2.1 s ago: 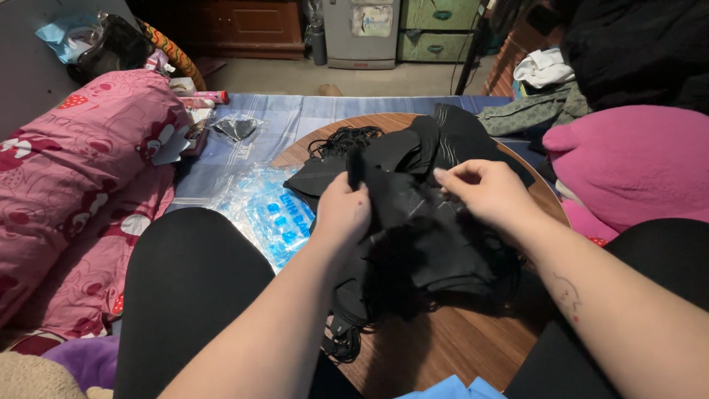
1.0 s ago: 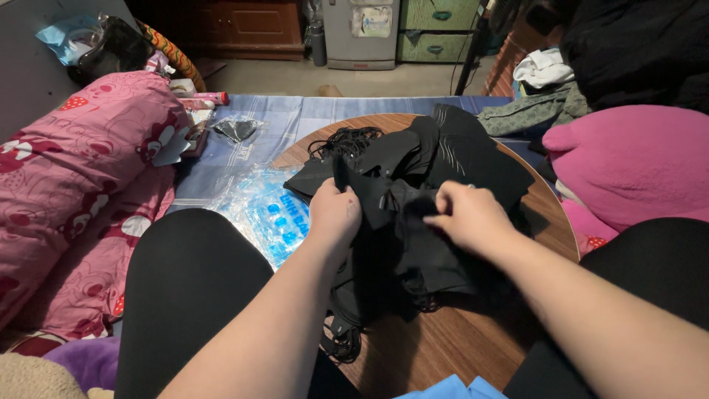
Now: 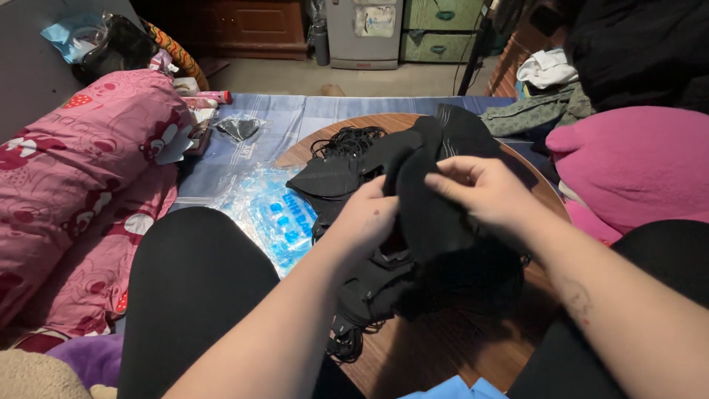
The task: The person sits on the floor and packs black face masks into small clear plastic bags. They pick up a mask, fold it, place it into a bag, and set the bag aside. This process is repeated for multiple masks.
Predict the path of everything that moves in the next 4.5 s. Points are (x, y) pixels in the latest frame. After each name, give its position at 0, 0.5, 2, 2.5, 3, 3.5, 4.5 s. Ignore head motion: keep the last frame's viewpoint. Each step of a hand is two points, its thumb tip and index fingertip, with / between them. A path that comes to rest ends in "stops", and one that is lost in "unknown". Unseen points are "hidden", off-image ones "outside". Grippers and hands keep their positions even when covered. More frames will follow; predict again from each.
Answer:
stack of black face masks: (397, 183) (396, 185) (402, 201) (415, 206) (419, 205) (410, 203) (365, 194)
left hand: (422, 199)/(425, 189) (424, 168)/(430, 194) (392, 158)/(425, 189) (430, 170)/(435, 187) (437, 189)/(430, 197) (411, 194)/(408, 194) (344, 183)/(344, 188)
right hand: (420, 183)/(420, 179) (429, 177)/(432, 177) (430, 179)/(432, 175) (432, 181)/(434, 173) (429, 185)/(436, 177) (419, 194)/(432, 208) (442, 248)/(446, 203)

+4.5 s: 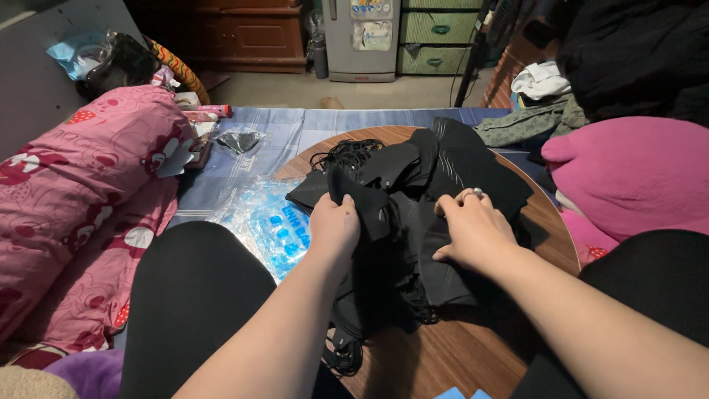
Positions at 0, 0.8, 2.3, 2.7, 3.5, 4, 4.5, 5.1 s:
stack of black face masks: (363, 205) (356, 200) (394, 211) (402, 216) (412, 210) (408, 210) (363, 203) (358, 200)
black face mask: (449, 255) (444, 218) (427, 215) (426, 216) (421, 216) hidden hidden hidden
left hand: (343, 194)/(343, 199) (336, 188)/(337, 193) (410, 183)/(438, 200) (381, 168)/(434, 194) (423, 195)/(424, 199) (420, 197)/(422, 204) (353, 193)/(352, 193) (346, 196)/(337, 200)
right hand: (440, 258)/(443, 213) (447, 194)/(453, 180) (425, 182)/(429, 174) (423, 182)/(426, 173) (423, 183)/(418, 168) (422, 189)/(417, 175) (433, 228)/(444, 207) (446, 256)/(465, 218)

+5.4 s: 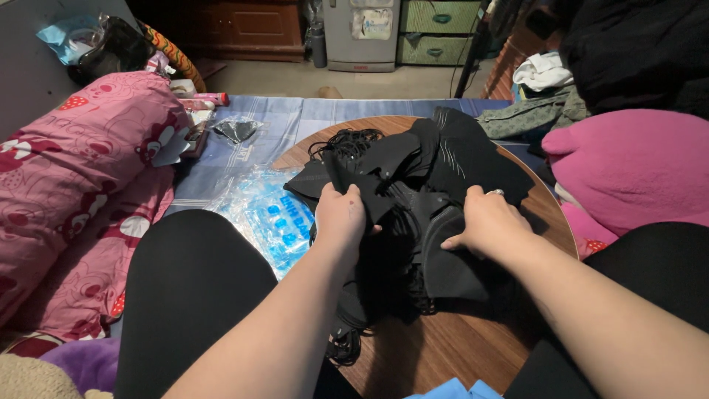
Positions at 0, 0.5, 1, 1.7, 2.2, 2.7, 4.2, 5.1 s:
stack of black face masks: (359, 193) (362, 192) (381, 171) (404, 205) (429, 208) (430, 216) (368, 188) (368, 186)
black face mask: (454, 255) (452, 254) (427, 217) (430, 208) (434, 211) hidden hidden hidden
black face mask: hidden hidden hidden hidden hidden hidden (450, 255) (449, 213)
left hand: (348, 186)/(341, 191) (349, 186)/(348, 190) (393, 167)/(388, 171) (386, 147)/(429, 184) (440, 202)/(440, 208) (435, 188)/(436, 214) (342, 162)/(351, 188) (339, 162)/(351, 187)
right hand: (449, 249)/(474, 208) (452, 240)/(465, 234) (433, 183)/(427, 169) (423, 170)/(428, 151) (422, 171)/(430, 156) (426, 164)/(412, 159) (447, 253)/(464, 217) (454, 188)/(467, 171)

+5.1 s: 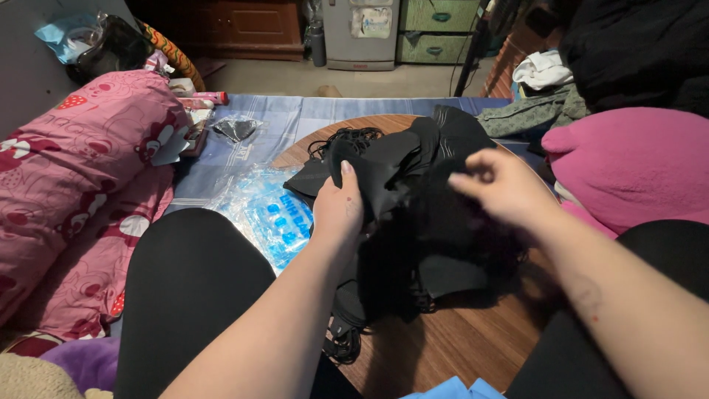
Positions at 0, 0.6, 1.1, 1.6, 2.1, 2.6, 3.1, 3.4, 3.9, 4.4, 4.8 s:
stack of black face masks: (368, 184) (394, 196) (412, 207) (428, 205) (427, 202) (428, 202) (422, 202) (424, 208) (400, 189) (350, 176) (357, 178)
black face mask: (449, 211) (495, 163) (438, 208) (437, 209) hidden hidden hidden hidden hidden hidden hidden
left hand: (339, 160)/(351, 186) (380, 173)/(385, 196) (394, 164)/(426, 197) (452, 182)/(443, 196) (442, 198)/(435, 204) (440, 194)/(434, 199) (436, 201)/(430, 210) (434, 211)/(430, 224) (383, 170)/(380, 193) (330, 161)/(330, 178) (339, 163)/(342, 180)
right hand: (454, 186)/(467, 169) (503, 121)/(503, 121) (432, 170)/(441, 166) (432, 169)/(439, 170) (426, 174)/(436, 159) (426, 172)/(433, 157) (425, 174)/(425, 150) (424, 184)/(412, 162) (433, 181)/(428, 154) (445, 241)/(460, 214) (444, 257)/(457, 236)

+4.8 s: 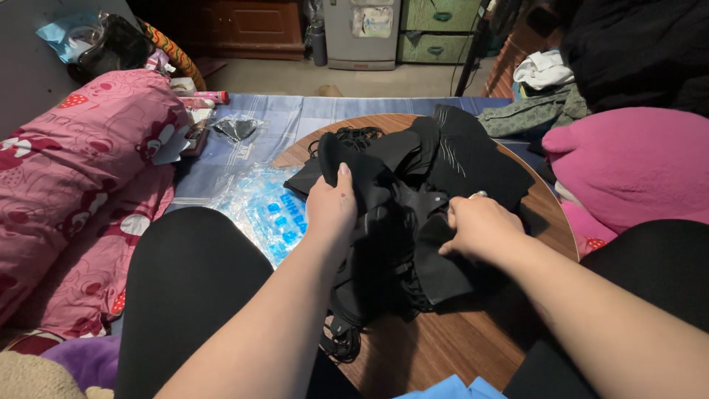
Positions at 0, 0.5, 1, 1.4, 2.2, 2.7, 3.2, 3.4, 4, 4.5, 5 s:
stack of black face masks: (358, 177) (357, 178) (401, 183) (414, 199) (427, 200) (430, 201) (422, 202) (412, 191) (359, 172) (348, 170) (349, 171)
black face mask: (446, 255) (440, 203) (439, 200) (436, 202) (435, 202) hidden hidden hidden hidden hidden hidden
left hand: (340, 162)/(343, 179) (340, 163)/(343, 179) (433, 179)/(433, 209) (402, 149)/(434, 190) (443, 194)/(444, 206) (443, 199)/(441, 206) (437, 179)/(435, 205) (413, 169)/(412, 195) (337, 152)/(339, 174) (329, 156)/(335, 177) (331, 155)/(338, 177)
right hand: (445, 257)/(457, 236) (459, 180)/(467, 169) (432, 172)/(436, 158) (426, 174)/(435, 154) (429, 174)/(435, 156) (429, 167)/(426, 169) (430, 171)/(427, 172) (432, 176)/(431, 165) (439, 196)/(440, 185) (452, 239)/(475, 201) (473, 219)/(488, 209)

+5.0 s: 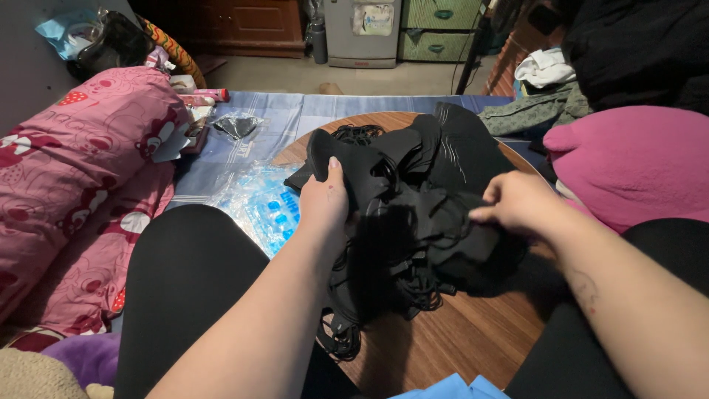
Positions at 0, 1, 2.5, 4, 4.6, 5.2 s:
stack of black face masks: (351, 170) (391, 190) (400, 194) (430, 199) stops
black face mask: (470, 235) (404, 194) hidden hidden hidden hidden
black face mask: hidden hidden (441, 172) (436, 201) hidden hidden
left hand: (334, 154)/(340, 175) (386, 172)/(390, 194) (388, 148)/(420, 186) (438, 186)/(439, 202) (358, 215)/(349, 205) (309, 244)/(273, 231)
right hand: (475, 218)/(490, 207) (415, 181)/(414, 186) (459, 131)/(466, 135) (433, 168)/(442, 160) (439, 169)/(442, 176) (436, 169)/(440, 174)

